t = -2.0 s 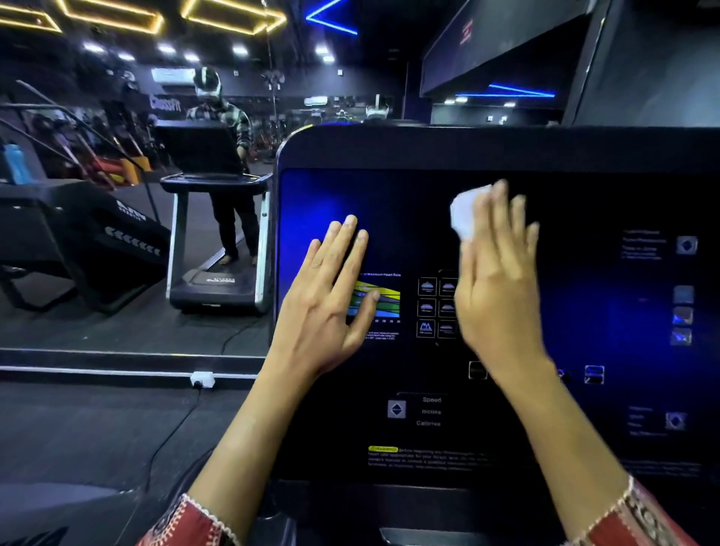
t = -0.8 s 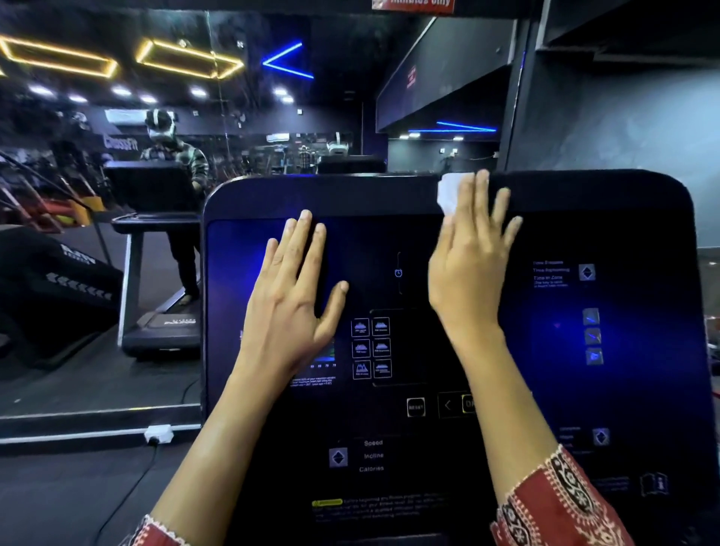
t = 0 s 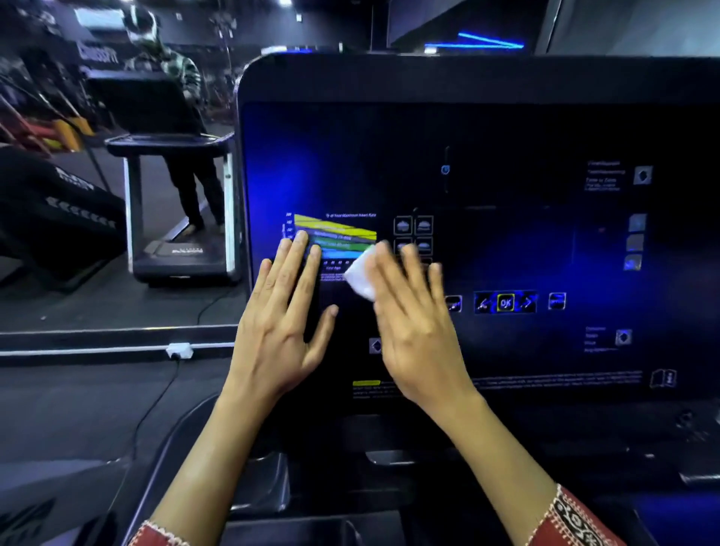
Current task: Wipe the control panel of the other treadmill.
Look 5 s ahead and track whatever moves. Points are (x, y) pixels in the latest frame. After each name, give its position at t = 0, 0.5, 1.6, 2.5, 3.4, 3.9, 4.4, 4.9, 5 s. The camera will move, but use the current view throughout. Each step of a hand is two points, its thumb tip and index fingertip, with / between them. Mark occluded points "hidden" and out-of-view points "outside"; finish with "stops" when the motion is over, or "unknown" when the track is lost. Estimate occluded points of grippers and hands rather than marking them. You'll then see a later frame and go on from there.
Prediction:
white cleaning wipe: (362, 274) (275, 345) (389, 450) (435, 422) (671, 410) (635, 389) (573, 329) (587, 237) (543, 241)
left hand: (330, 297)/(308, 243) (263, 382)/(244, 331) (289, 460)/(277, 410) (409, 429)/(396, 379) (566, 416)/(557, 364) (593, 405)/(583, 354) (572, 360)/(556, 309) (537, 287)/(514, 235) (533, 281)/(508, 228)
right hand: (389, 298)/(384, 250) (326, 360)/(301, 316) (423, 463)/(393, 425) (494, 424)/(459, 391) (681, 416)/(690, 381) (657, 394)/(676, 359) (591, 345)/(606, 303) (583, 259)/(601, 213) (563, 254)/(577, 206)

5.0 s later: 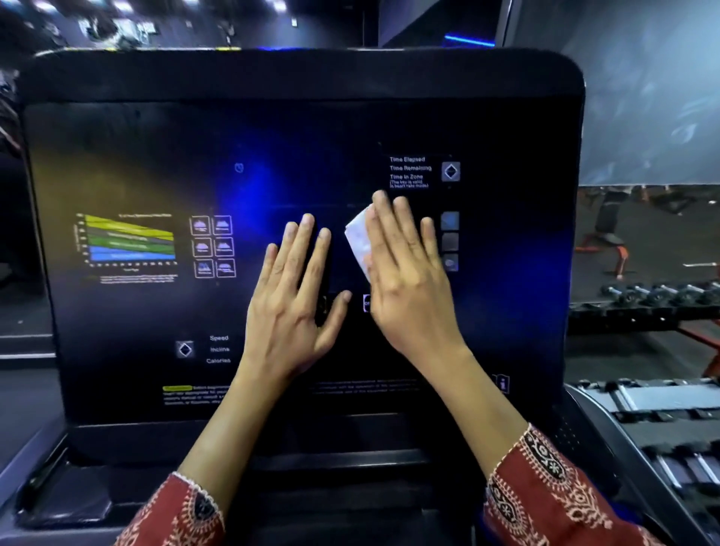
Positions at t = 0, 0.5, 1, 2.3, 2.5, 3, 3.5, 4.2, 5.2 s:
white cleaning wipe: (359, 238) (301, 191) (239, 112) (428, 64) (410, 83) (526, 61) (475, 111) (322, 127) (436, 294)
left hand: (342, 279)/(315, 225) (255, 240)/(224, 184) (211, 198)/(179, 136) (305, 146)/(280, 83) (350, 145)/(326, 82) (439, 154)/(421, 90) (436, 171)/(418, 109) (319, 201)/(290, 141) (390, 309)/(377, 252)
right hand: (383, 252)/(387, 202) (304, 215)/(308, 162) (259, 126)/(258, 72) (415, 87)/(449, 30) (437, 98)/(466, 39) (532, 79)/(561, 28) (481, 151)/(493, 101) (348, 163)/(345, 110) (455, 327)/(462, 288)

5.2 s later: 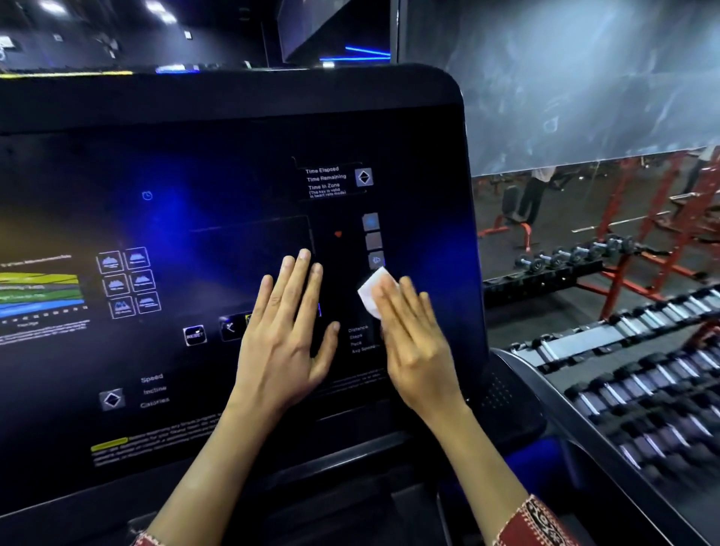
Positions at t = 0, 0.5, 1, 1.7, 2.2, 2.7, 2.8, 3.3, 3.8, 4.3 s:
white cleaning wipe: (371, 292) (434, 241) (436, 244) (331, 300) (178, 277) (160, 386) (233, 356) (246, 412) (383, 383) (429, 378)
left hand: (331, 313)/(309, 261) (370, 298)/(352, 245) (383, 293)/(366, 242) (305, 348)/(288, 297) (170, 373)/(130, 321) (143, 425)/(105, 376) (142, 437)/(105, 388) (155, 475)/(117, 427) (252, 448)/(231, 396) (363, 424)/(347, 370)
right hand: (393, 319)/(393, 282) (426, 271)/(433, 229) (440, 275)/(453, 238) (345, 327)/(350, 289) (201, 305)/(199, 265) (216, 391)/(192, 358) (255, 381)/(244, 342) (266, 435)/(244, 400) (409, 405)/(390, 369) (460, 401)/(451, 368)

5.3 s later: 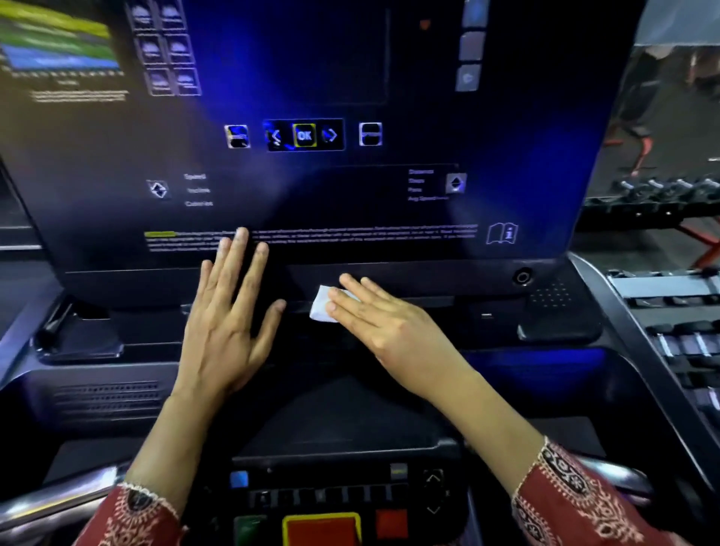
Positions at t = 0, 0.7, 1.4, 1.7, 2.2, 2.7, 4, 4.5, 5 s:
white cleaning wipe: (324, 304) (196, 307) (182, 267) (271, 261) (287, 426) (231, 414) (372, 410) (415, 415) (426, 385)
left hand: (275, 294)/(252, 241) (143, 309)/(126, 258) (164, 294)/(143, 237) (212, 291)/(186, 234) (213, 400)/(206, 354) (167, 472)/(177, 409) (330, 446)/(330, 364) (357, 417)/(347, 365) (398, 425)/(387, 369)
right hand: (367, 311)/(336, 295) (243, 316)/(224, 297) (239, 264)/(208, 234) (311, 271)/(292, 247) (300, 420)/(277, 394) (242, 421)/(215, 398) (385, 409)/(363, 371) (434, 420)/(401, 397) (428, 406)/(419, 366)

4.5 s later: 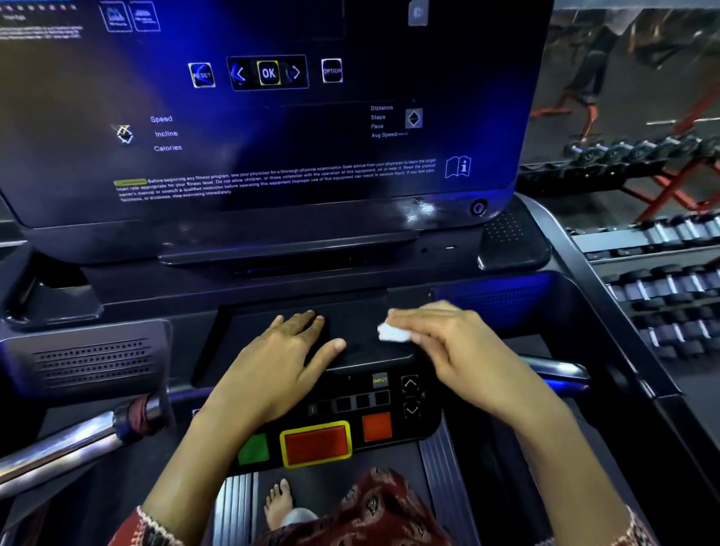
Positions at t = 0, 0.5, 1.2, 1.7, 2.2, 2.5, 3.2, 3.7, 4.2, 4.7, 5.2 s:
white cleaning wipe: (393, 332) (401, 310) (417, 292) (387, 318) (326, 328) (276, 320) (190, 342) (146, 347) (150, 387) (150, 349) (158, 375)
left hand: (341, 339)/(328, 302) (378, 340)/(365, 304) (389, 341)/(367, 306) (364, 348)/(352, 308) (285, 376)/(291, 317) (225, 379)/(237, 328) (131, 426)/(162, 361) (138, 418)/(135, 387) (136, 418)/(135, 384) (147, 410)/(143, 392) (138, 429)/(150, 388)
right hand: (409, 334)/(379, 319) (404, 326)/(394, 296) (413, 303)/(413, 298) (384, 334)/(374, 324) (344, 339)/(332, 334) (276, 335)/(270, 320) (202, 342)/(174, 339) (139, 370)/(155, 387) (137, 386)/(134, 377) (157, 351)/(147, 332) (167, 392)/(176, 366)

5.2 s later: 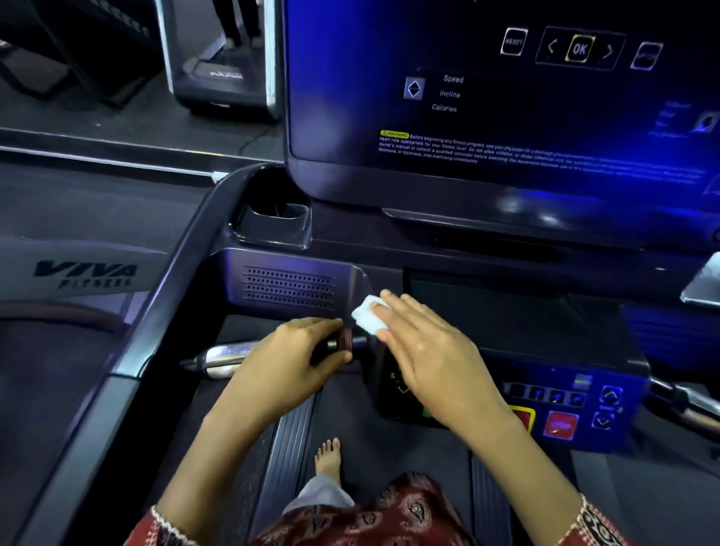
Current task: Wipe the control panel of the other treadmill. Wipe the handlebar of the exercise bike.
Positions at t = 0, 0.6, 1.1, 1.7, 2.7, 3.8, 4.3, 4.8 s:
white cleaning wipe: (369, 315) (261, 352) (223, 359) (307, 348) (284, 338) (228, 358) outside hidden
left hand: (348, 357)/(345, 324) (228, 417)/(209, 371) (173, 404)/(165, 351) (232, 379)/(229, 338) (241, 376)/(237, 337) (197, 404)/(196, 381) outside unknown
right hand: (384, 333)/(378, 312) (263, 387)/(277, 347) (246, 373)/(229, 343) (308, 342)/(327, 316) (308, 360)/(298, 320) (234, 361)/(239, 345) outside unknown

